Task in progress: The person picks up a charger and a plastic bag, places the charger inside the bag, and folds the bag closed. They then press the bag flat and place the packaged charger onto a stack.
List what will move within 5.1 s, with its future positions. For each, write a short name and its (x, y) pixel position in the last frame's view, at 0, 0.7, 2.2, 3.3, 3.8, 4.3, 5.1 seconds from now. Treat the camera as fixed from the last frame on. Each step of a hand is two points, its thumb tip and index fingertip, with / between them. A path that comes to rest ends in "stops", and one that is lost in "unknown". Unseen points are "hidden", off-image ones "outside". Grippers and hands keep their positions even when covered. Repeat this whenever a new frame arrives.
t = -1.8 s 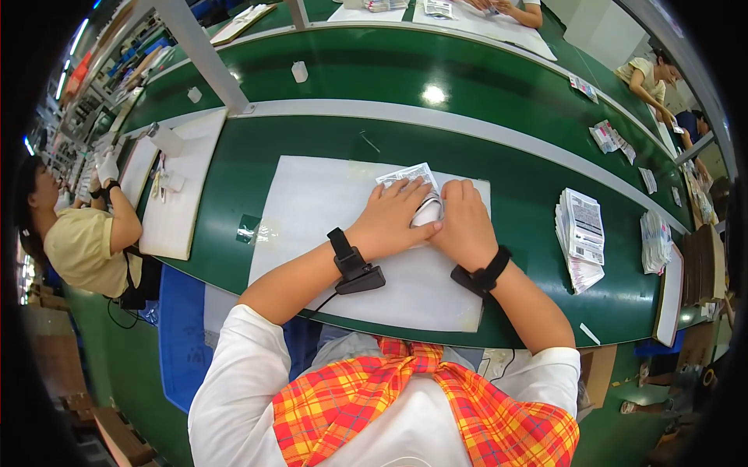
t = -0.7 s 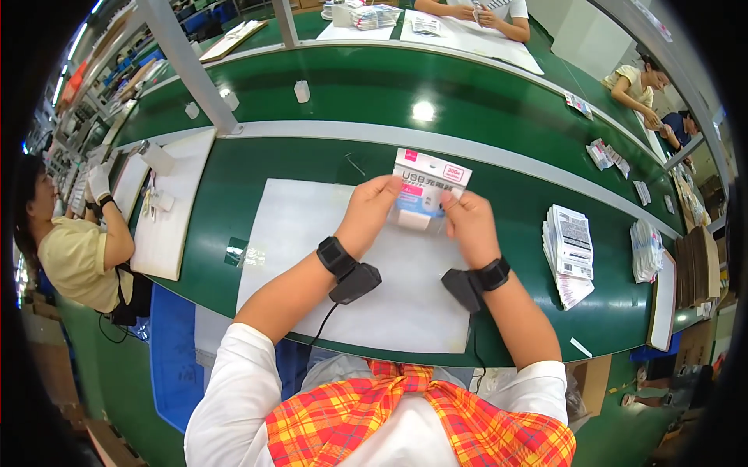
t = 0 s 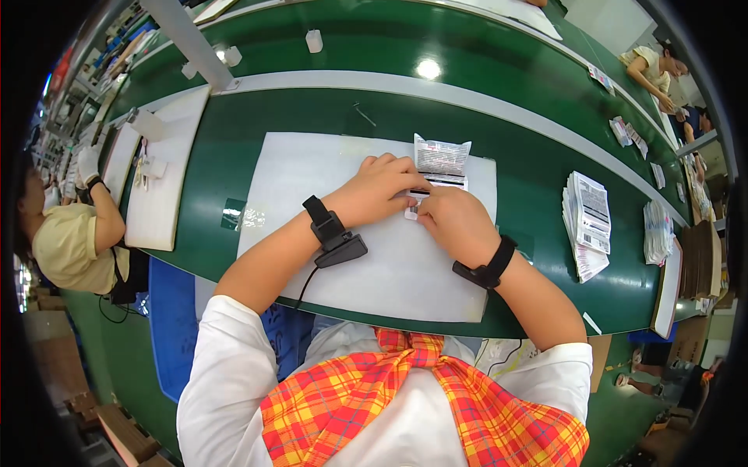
printed clear plastic bag: (439, 175) (439, 184) (565, 81) stops
printed clear plastic bag: (591, 212) (591, 212) (570, 183) (445, 186) (430, 174) (405, 162) (434, 143)
printed clear plastic bag: hidden hidden hidden hidden (438, 174) (446, 208) (446, 208)
white USB charger: (313, 41) (313, 41) (313, 41) (379, 39) (405, 68) (436, 177) (439, 144)
left hand: (407, 201)/(424, 191) (414, 210)/(427, 191) (376, 169)/(386, 149) (443, 205)/(452, 187) (426, 190)/(444, 171) (430, 185)/(433, 152) (420, 161)/(420, 138)
right hand: (428, 216)/(426, 213) (574, 379)/(574, 375) (570, 203)/(572, 198) (379, 42)/(406, 31) (436, 105)/(428, 88) (436, 201)/(448, 169) (474, 138)/(467, 135)

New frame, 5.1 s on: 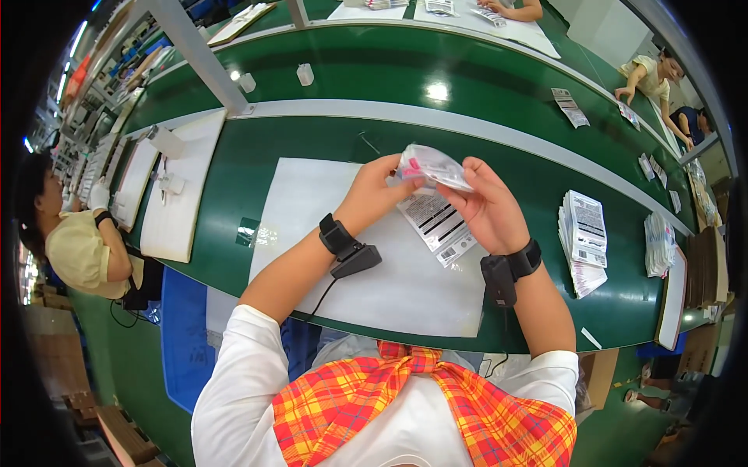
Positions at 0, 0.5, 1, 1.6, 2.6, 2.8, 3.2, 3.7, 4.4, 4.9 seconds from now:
printed clear plastic bag: (434, 169) (447, 168) (449, 207) (455, 207) (460, 219) (464, 223) (550, 83) stops
printed clear plastic bag: (437, 224) (437, 224) (437, 224) (437, 224) (437, 224) (437, 224) (434, 212) (436, 195) (441, 195) (434, 190)
white USB charger: (430, 173) (436, 198) (447, 188) (454, 188) (447, 183) (445, 187) hidden hidden hidden hidden
white USB charger: (305, 75) (305, 75) (305, 75) (305, 75) (305, 75) (305, 75) (305, 75) (305, 75) (380, 75) (462, 116)
left hand: (420, 187)/(420, 164) (419, 153)/(427, 158) (421, 230)/(440, 218) (426, 230)/(448, 214) (427, 245)/(428, 221) (422, 241)/(424, 220) (419, 231)/(430, 214) (422, 206)/(430, 183) (459, 230)/(471, 214) (451, 213)/(464, 198)
right hand: (467, 164)/(462, 161) (471, 164)/(454, 174) (444, 252)/(437, 241) (469, 264)/(465, 260) (470, 214)/(454, 158) (469, 206)/(440, 166) (458, 236)/(443, 218) (433, 233)/(426, 215) (379, 79)/(386, 56) (458, 135)/(471, 105)

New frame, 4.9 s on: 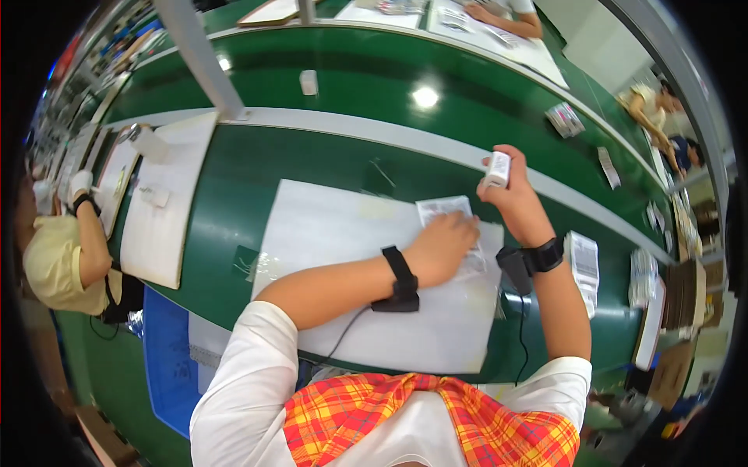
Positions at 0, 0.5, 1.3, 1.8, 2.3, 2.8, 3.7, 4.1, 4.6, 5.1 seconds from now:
printed clear plastic bag: (451, 233) (446, 234) (466, 221) (471, 209) (462, 233) (464, 229) (464, 228) (462, 237) (554, 122) (554, 122)
printed clear plastic bag: (584, 266) (584, 266) (584, 266) (584, 266) (584, 266) (584, 266) (584, 266) (584, 266) (584, 266) (483, 244)
white USB charger: (498, 169) (474, 286) (492, 247) (477, 253) (479, 230) (478, 225) (483, 225) (474, 220) hidden hidden
left hand: (461, 252)/(474, 238) (449, 247)/(462, 221) (452, 226)/(456, 201) (459, 204)/(457, 210) (440, 255)/(455, 247) (439, 253)/(455, 242) (452, 255)/(461, 241) (441, 266)/(443, 236) (441, 246)/(444, 216) (458, 243)/(468, 212)
right hand: (482, 180)/(495, 146) (463, 278)/(477, 252) (501, 230)/(498, 225) (487, 216)/(475, 220) (471, 276)/(462, 271) (453, 267)/(454, 266) (588, 313)/(598, 298) (477, 237)/(474, 180) (587, 246)/(589, 226) (474, 256)/(470, 247)

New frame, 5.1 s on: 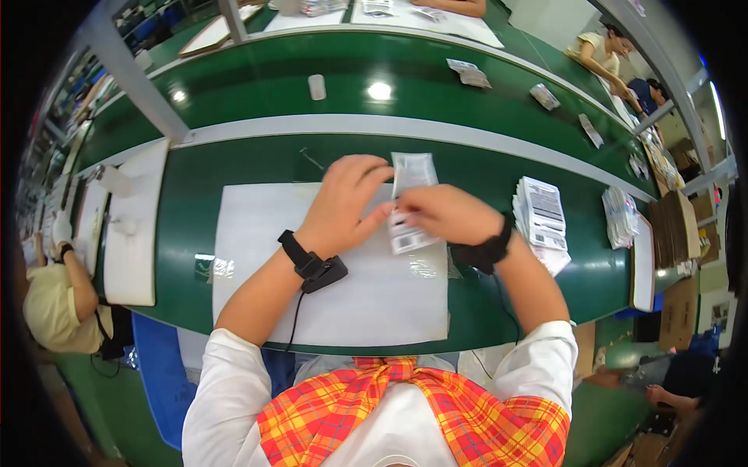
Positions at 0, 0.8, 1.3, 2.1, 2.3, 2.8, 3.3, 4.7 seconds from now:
printed clear plastic bag: (413, 202) (376, 215) (380, 216) (375, 195) (374, 198) (383, 210) (406, 204) (411, 218)
white USB charger: (317, 88) (317, 88) (344, 96) (390, 224) (387, 222) (382, 218) (395, 229) (405, 198)
left hand: (387, 207)/(391, 175) (384, 238)/(397, 215) (382, 233)/(395, 211) (382, 225)/(388, 189) (377, 236)/(390, 200) (360, 199)/(377, 175) (388, 200)/(394, 194) (389, 240)/(403, 230)
right hand: (411, 218)/(405, 210) (383, 148)/(375, 136) (348, 91)/(353, 76) (392, 232)/(400, 206) (393, 231)/(397, 211) (395, 228)/(401, 207) (421, 209)/(417, 202) (433, 263)/(428, 263)

